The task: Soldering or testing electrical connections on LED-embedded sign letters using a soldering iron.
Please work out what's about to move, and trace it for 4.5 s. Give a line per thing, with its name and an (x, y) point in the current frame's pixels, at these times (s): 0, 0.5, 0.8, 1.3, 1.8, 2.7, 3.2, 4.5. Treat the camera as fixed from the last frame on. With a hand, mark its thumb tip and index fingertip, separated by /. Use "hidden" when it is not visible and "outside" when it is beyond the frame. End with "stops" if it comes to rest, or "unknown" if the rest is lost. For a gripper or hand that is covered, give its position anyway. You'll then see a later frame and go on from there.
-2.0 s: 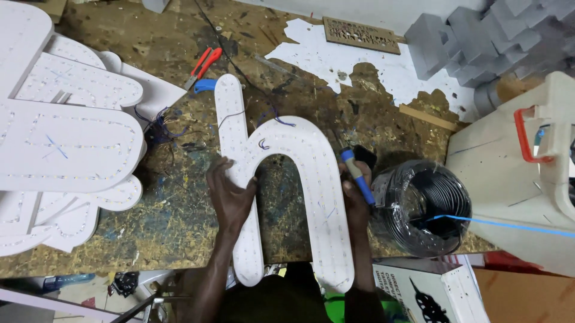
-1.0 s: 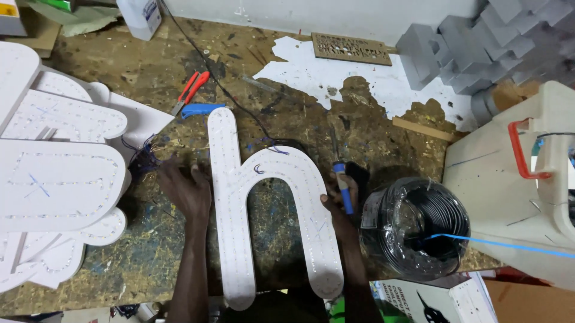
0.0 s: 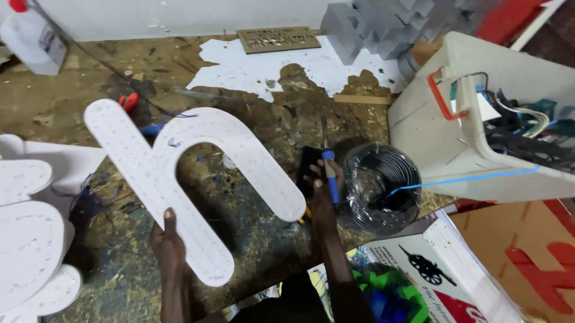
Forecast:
white LED letter h: (178, 139) (242, 73) (292, 84) (293, 92) stops
white double-lobed LED sign panel: (22, 247) (22, 247) (22, 247) (22, 247) (22, 247) (30, 172) (173, 173) (192, 130)
blue soldering iron: (329, 165) (322, 168) (321, 159) (289, 175) (158, 234) (242, 191) (291, 166) (255, 210)
left hand: (169, 213)/(175, 206) (262, 115)/(245, 116) (290, 102)/(282, 105) (279, 150)/(277, 145) (104, 267)/(110, 252) (67, 308)/(66, 299) outside (196, 252)/(196, 252)
right hand: (318, 181)/(330, 163) (327, 183)/(324, 172) (323, 162)/(327, 155) (278, 177)/(289, 168) (166, 251)/(155, 239) (243, 209)/(237, 195) (287, 185)/(281, 179) (244, 224)/(239, 221)

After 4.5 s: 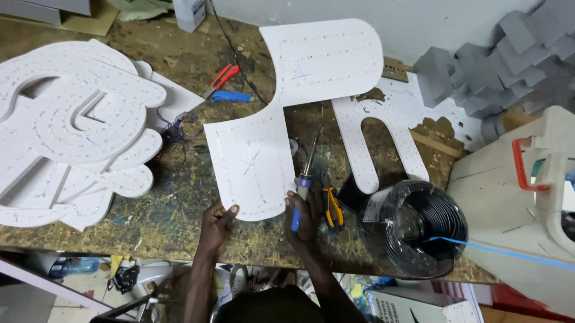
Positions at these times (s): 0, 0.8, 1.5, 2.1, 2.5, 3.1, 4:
white double-lobed LED sign panel: (277, 106) (291, 120) (286, 120) (282, 121) (281, 121) (276, 140) (262, 145)
blue soldering iron: (304, 188) (316, 200) (326, 190) (318, 189) (314, 189) (309, 189) (295, 191)
left hand: (243, 200)/(243, 200) (246, 214)/(247, 214) (241, 213)/(244, 204) (244, 213)/(245, 202) (244, 214)/(245, 201) (241, 227)/(240, 216) (230, 222)/(225, 236)
right hand: (290, 196)/(288, 190) (304, 209)/(303, 203) (325, 207)/(324, 189) (327, 205)/(319, 185) (317, 198)/(314, 188) (315, 196)/(314, 193) (294, 201)/(296, 200)

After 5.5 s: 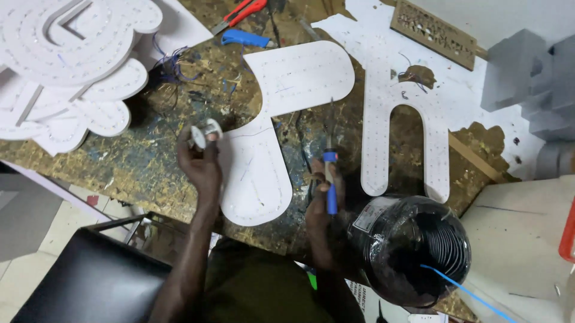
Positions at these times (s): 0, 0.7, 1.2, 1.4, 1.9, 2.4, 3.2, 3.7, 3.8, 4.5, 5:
blue soldering iron: (330, 162) (256, 148) (281, 132) (261, 145) (262, 141) (242, 144) (221, 145) (246, 152) (256, 164) (255, 189) (258, 189)
spool of solder wire: (206, 135) (150, 137) (134, 147) (139, 141) (83, 137) stops
left hand: (213, 135)/(190, 126) (143, 135)/(164, 136) (165, 149)/(155, 139) (177, 161)/(156, 135) (243, 159)/(253, 151) (236, 160)/(239, 135) (204, 164)/(210, 164) (199, 173)/(198, 178) (198, 178)/(196, 181) (200, 177)/(195, 184) (204, 179)/(200, 184)
right hand: (326, 176)/(322, 174) (250, 158)/(251, 161) (277, 147)/(278, 141) (252, 154)/(246, 153) (250, 156)/(256, 157) (238, 159)/(235, 156) (217, 165)/(210, 163) (245, 169)/(243, 156) (260, 170)/(257, 173) (264, 189)/(263, 185) (269, 189)/(266, 186)

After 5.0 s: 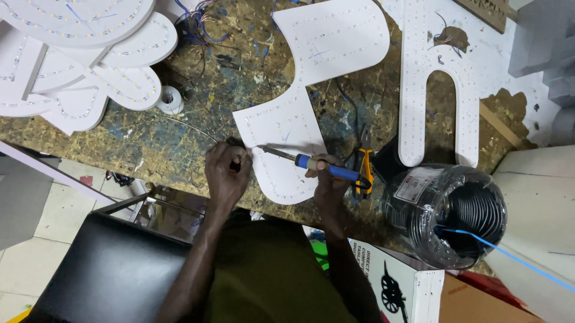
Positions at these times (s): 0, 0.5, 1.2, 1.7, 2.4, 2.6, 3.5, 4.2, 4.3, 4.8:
blue soldering iron: (307, 162) (307, 161) (307, 161) (309, 160) (310, 161) (310, 160) (310, 160) (311, 159) (315, 157) (326, 159)
left hand: (246, 153)/(243, 158) (246, 152)/(244, 156) (248, 153)/(246, 157) (251, 150)/(248, 154) (250, 149)/(249, 154) (250, 148)/(249, 154) (253, 149)/(249, 153) (251, 149)/(248, 153) (248, 146)/(246, 154) (248, 125)/(246, 128)
right hand: (321, 162)/(315, 159) (322, 162)/(315, 159) (323, 161)/(315, 158) (325, 159)/(316, 156) (325, 160)/(317, 157) (326, 160)/(318, 157) (328, 158)/(318, 156) (328, 159)/(319, 156) (333, 161)/(323, 157) (347, 161)/(338, 161)

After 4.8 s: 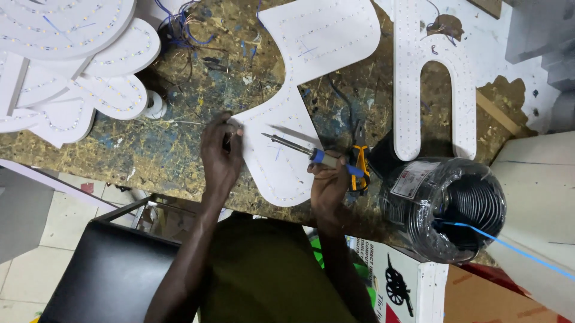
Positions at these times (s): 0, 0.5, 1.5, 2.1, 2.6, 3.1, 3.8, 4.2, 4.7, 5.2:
blue soldering iron: (322, 158) (334, 152) (345, 166) (333, 185) (319, 195) (320, 195) (353, 188) (319, 195) stops
short dark wire piece: (252, 81) (252, 81) (276, 124) (266, 127) stops
left hand: (240, 129)/(238, 132) (240, 130)/(231, 126) (264, 148)/(276, 145) (266, 164)/(275, 160) (261, 162)/(270, 163) (258, 159)/(271, 161) (264, 157)/(273, 159) stops
right hand: (343, 159)/(334, 160) (356, 158)/(348, 159) (366, 171)/(355, 166) (351, 187)/(346, 184) (338, 202)/(328, 193) (339, 201)/(329, 195) (374, 194)/(375, 196) (336, 200)/(332, 196) stops

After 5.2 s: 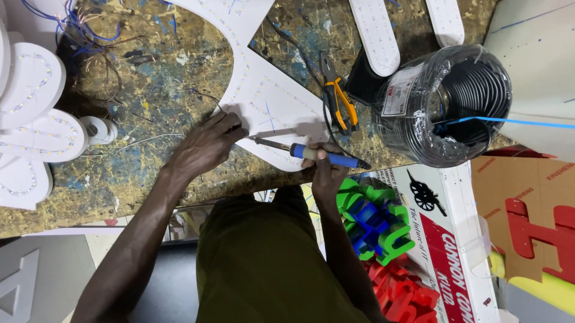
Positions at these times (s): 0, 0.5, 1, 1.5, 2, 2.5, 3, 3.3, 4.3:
blue soldering iron: (302, 152) (304, 152) (311, 150) (326, 139) (317, 116) (272, 84) (282, 76) (285, 78) (317, 90)
short dark wire piece: (216, 101) (216, 102) (215, 102) (214, 103) (215, 106) (223, 121) stops
bundle of blue wire offcuts: (78, 31) (78, 31) (78, 31) (78, 31) (78, 31) (78, 31) (92, 24) (89, 16) (171, 53)
left hand: (234, 136)/(244, 138) (231, 135)/(245, 139) (230, 136)/(245, 138) (229, 143)/(245, 138) (230, 140)/(241, 140) (112, 73)/(110, 66) (146, 53)/(127, 34) (140, 30)/(131, 26) (169, 47)/(176, 41)
right hand: (322, 151)/(313, 147) (323, 152)/(314, 147) (332, 150)/(325, 146) (349, 141)/(340, 140) (340, 120)/(333, 118) (293, 85)/(282, 78) (303, 80)/(293, 73) (306, 84)/(299, 76) (338, 96)/(333, 91)

